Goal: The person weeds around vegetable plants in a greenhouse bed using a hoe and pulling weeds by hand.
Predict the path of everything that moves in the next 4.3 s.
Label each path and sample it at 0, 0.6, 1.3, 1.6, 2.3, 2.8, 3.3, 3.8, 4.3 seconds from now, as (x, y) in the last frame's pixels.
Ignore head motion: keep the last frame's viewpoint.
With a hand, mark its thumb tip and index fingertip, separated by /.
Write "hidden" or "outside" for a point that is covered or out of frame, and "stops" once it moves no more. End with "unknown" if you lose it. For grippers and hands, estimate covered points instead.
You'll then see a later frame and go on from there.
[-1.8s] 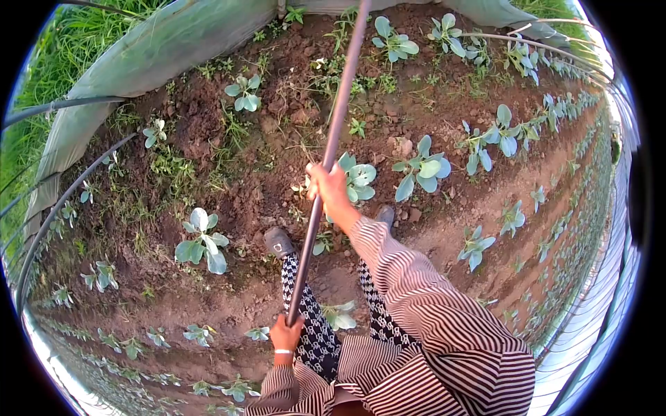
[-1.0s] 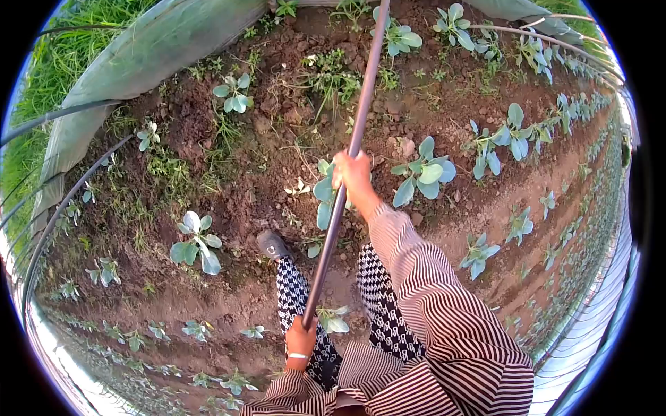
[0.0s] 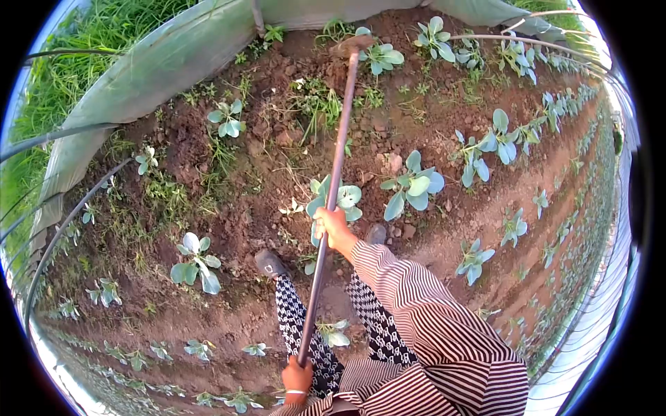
long-handled hoe: (334, 189) (333, 193) (328, 209) (341, 212) (315, 233) (419, 216) (542, 226) (569, 215) (572, 207)
left hand: (311, 357)/(301, 360) (311, 358)/(300, 360) (301, 379)/(291, 378) (288, 377)/(277, 379) (264, 394)/(254, 391) (304, 361)/(291, 363) (519, 287)/(522, 293) (561, 281)/(561, 287) (571, 266)/(568, 273)
right hand: (317, 209)/(323, 211) (317, 208)/(324, 209) (303, 260)/(311, 258) (304, 264)/(313, 267) (282, 265)/(288, 269) (387, 280)/(375, 284) (505, 327)/(504, 328) (569, 220)/(565, 224) (573, 199)/(572, 202)

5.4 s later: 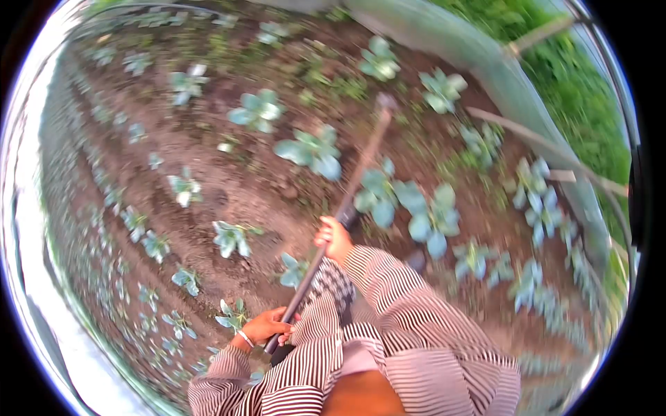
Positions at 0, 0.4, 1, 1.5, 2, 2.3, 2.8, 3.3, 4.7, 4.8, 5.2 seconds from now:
long-handled hoe: (344, 208) (379, 160) (382, 166) (378, 169) (375, 164) (363, 177) (413, 175) (426, 193) (428, 186) (428, 176) (439, 198)
left hand: (294, 327)/(300, 318) (322, 285)/(312, 284) (327, 287)/(317, 289) (326, 287)/(316, 288) (331, 274)/(323, 271) (306, 289)/(297, 288) (334, 280)/(326, 278) (362, 290)/(353, 289) (329, 252)/(319, 250) (338, 244)/(329, 241) (343, 278)/(333, 275)
right hand: (326, 217)/(334, 227) (348, 190)/(354, 200) (356, 192)/(359, 198) (353, 195)/(356, 200) (355, 182)/(358, 187) (337, 198)/(340, 204) (381, 198)/(383, 204) (401, 210)/(402, 215) (399, 188)/(399, 194) (402, 178)/(403, 185) (409, 210)/(411, 218)

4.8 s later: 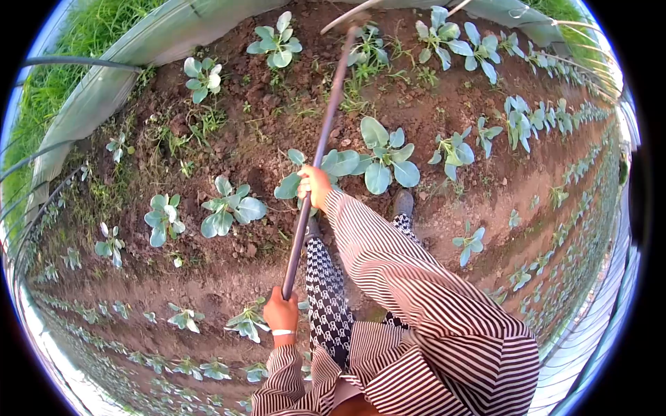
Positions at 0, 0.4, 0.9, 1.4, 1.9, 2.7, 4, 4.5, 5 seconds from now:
long-handled hoe: (322, 149) (356, 155) (421, 136) (432, 121) (430, 145) (418, 135) (415, 144) (417, 149) (418, 142)
left hand: (299, 298)/(290, 303) (335, 317)/(324, 322) (410, 249)/(398, 253) (403, 246)/(393, 249) (413, 284)/(400, 288) (404, 275)/(393, 277) (422, 291)/(409, 297) (408, 295)/(396, 300) (399, 286)/(388, 289)
right hand: (301, 176)/(307, 181) (334, 203)/(343, 209) (406, 147)/(408, 152) (416, 140)/(421, 146) (412, 183)/(416, 187) (403, 175)/(408, 179) (402, 181)/(406, 184) (401, 184)/(407, 187) (397, 168)/(402, 173)

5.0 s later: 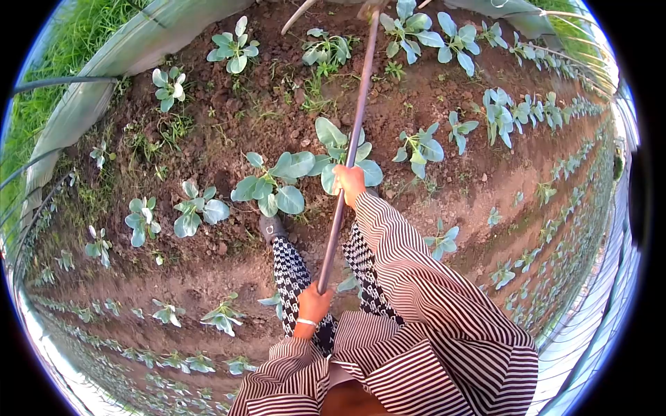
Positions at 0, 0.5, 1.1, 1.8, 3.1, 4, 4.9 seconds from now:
long-handled hoe: (354, 146) (344, 170) (371, 184) (382, 200) (273, 229) (368, 229) (490, 268)
left hand: (332, 293)/(324, 294) (299, 323)/(286, 321) (278, 321)/(265, 319) (304, 330)/(292, 329) (262, 372)/(262, 374) (233, 359)/(222, 356) (448, 251)/(446, 243)
right hand: (333, 174)/(338, 179) (314, 198)/(321, 204) (331, 212)/(330, 218) (350, 216)/(355, 223) (257, 247)/(261, 251) (323, 280)/(323, 290) (491, 256)/(489, 262)

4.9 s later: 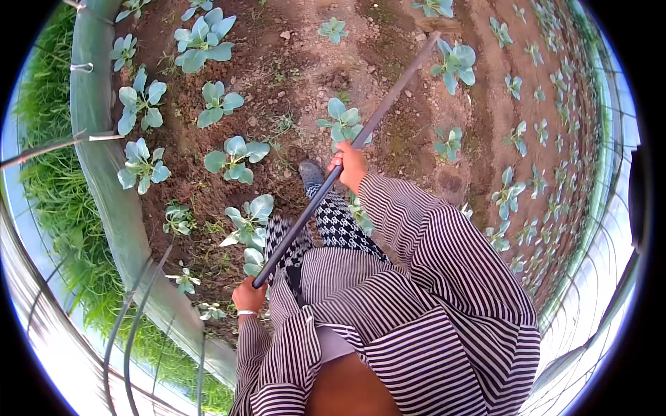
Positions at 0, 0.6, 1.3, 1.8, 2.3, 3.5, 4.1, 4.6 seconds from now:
long-handled hoe: (354, 148) (264, 127) outside outside hidden outside outside (148, 9)
left hand: (264, 283)/(256, 285) (171, 296)/(161, 297) (135, 67)/(136, 77) outside unknown
right hand: (337, 143)/(344, 151) (243, 141)/(249, 146) outside outside outside outside outside (160, 22)/(161, 18)

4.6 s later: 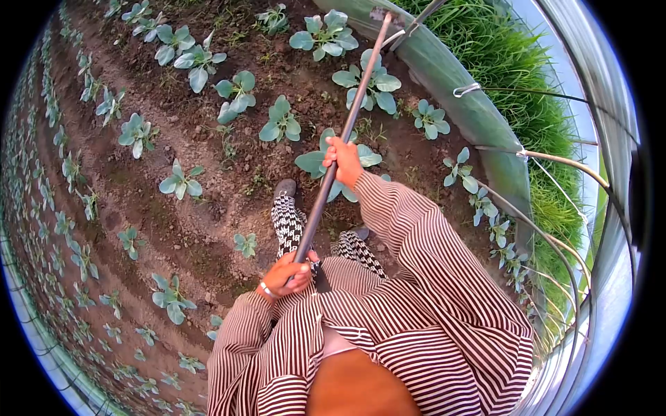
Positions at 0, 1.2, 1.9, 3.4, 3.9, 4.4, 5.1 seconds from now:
long-handled hoe: (343, 142) (332, 136) (338, 139) (375, 146) (373, 156) (366, 157) (376, 159)
left hand: (307, 266)/(315, 260) (321, 233)/(317, 231) (334, 258)/(329, 254) (316, 238)/(307, 235) (301, 257)/(289, 254) (306, 254)/(295, 250) (287, 250)/(278, 243)
right hand: (330, 139)/(337, 144) (322, 158)/(327, 161) (327, 172)/(335, 173) (361, 150)/(362, 156) (350, 169)/(347, 173) (343, 167)/(344, 171) (352, 167)/(354, 174)

